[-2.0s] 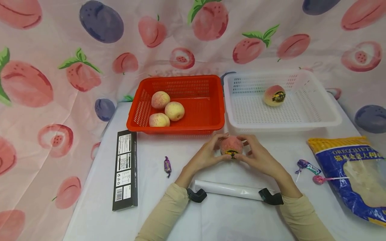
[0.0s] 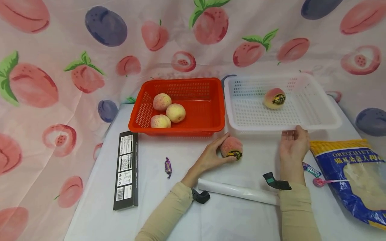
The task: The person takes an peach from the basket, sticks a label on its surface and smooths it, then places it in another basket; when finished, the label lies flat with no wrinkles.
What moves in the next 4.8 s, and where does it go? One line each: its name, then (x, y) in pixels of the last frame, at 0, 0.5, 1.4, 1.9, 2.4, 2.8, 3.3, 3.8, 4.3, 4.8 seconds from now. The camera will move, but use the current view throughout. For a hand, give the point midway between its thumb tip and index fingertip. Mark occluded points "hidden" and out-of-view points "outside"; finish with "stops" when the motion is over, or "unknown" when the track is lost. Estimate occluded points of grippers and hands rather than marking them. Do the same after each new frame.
pink-yellow peach: (231, 149) (231, 148) (245, 112) (248, 87) (254, 91) (252, 95) (253, 97) stops
black and yellow sticker label: (235, 155) (235, 155) (249, 118) (254, 90) (260, 94) (258, 96) (258, 99) (260, 102) stops
left hand: (233, 146) (234, 146) (245, 107) (250, 81) (256, 85) (254, 89) (255, 93) (257, 94) (256, 91) (207, 126)

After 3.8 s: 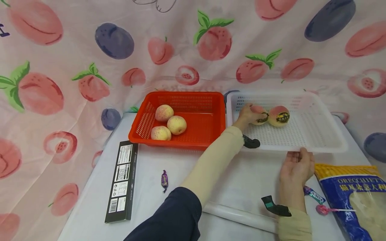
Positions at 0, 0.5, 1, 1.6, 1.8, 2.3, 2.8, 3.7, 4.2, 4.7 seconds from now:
pink-yellow peach: (177, 125) (177, 125) (177, 125) (177, 125) (177, 125) (177, 125) (177, 125) (176, 127) (179, 121) (195, 121)
left hand: (260, 109) (258, 107) (206, 140) (180, 144) stops

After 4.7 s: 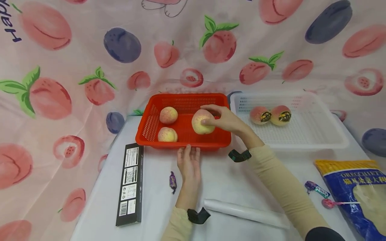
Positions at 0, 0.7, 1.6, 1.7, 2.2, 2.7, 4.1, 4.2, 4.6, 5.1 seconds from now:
pink-yellow peach: (203, 122) (238, 158) (235, 169) stops
white rolled sheet of labels: (246, 212) (246, 212) (243, 211) (240, 207) (235, 175) (238, 164) (256, 180) (256, 182) (259, 188) (241, 200)
black and yellow sticker label: hidden hidden hidden hidden (207, 177) (213, 161) (229, 168) (228, 168) (225, 175) (214, 161)
left hand: (189, 146) (193, 148) (225, 206) (224, 202) (216, 169) (219, 162) (228, 163) (228, 164) (227, 171) (214, 158)
right hand: (202, 116) (236, 157) (236, 170) (237, 167) (241, 169) (242, 166) (232, 167) (231, 169) (233, 184) (222, 198)

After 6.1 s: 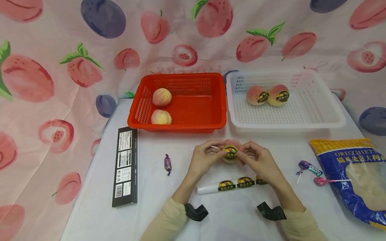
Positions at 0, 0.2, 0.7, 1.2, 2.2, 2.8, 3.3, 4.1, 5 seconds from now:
left hand: (226, 148) (227, 150) (225, 146) (226, 143) (227, 137) (227, 140) stops
right hand: (239, 154) (241, 155) (239, 148) (236, 138) (229, 136) (228, 135) (230, 134) (229, 136) (235, 138)

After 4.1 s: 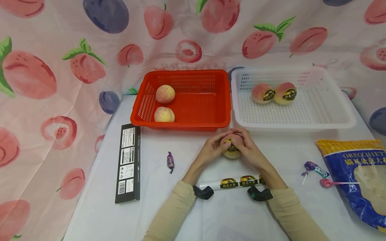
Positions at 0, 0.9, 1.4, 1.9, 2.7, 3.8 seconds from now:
pink-yellow peach: (232, 147) (232, 149) (233, 152) (231, 151) (264, 105) (306, 110)
black and yellow sticker label: (232, 147) (232, 150) (236, 156) (234, 152) (269, 107) (312, 109)
left hand: (231, 139) (231, 142) (235, 148) (233, 145) (266, 97) (311, 103)
right hand: (233, 135) (239, 138) (296, 127) (307, 123) (318, 124) (317, 126)

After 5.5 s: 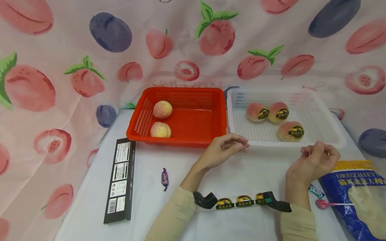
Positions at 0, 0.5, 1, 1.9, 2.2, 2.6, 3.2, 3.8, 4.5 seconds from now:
pink-yellow peach: (162, 110) (162, 110) (162, 110) (162, 110) (163, 109) (162, 110) (160, 105) (168, 102) (198, 120)
left hand: (244, 144) (197, 146) (187, 143) stops
right hand: (320, 143) (274, 119) (205, 99) (170, 94) (169, 99) (164, 105) (163, 100) (171, 96) (205, 114)

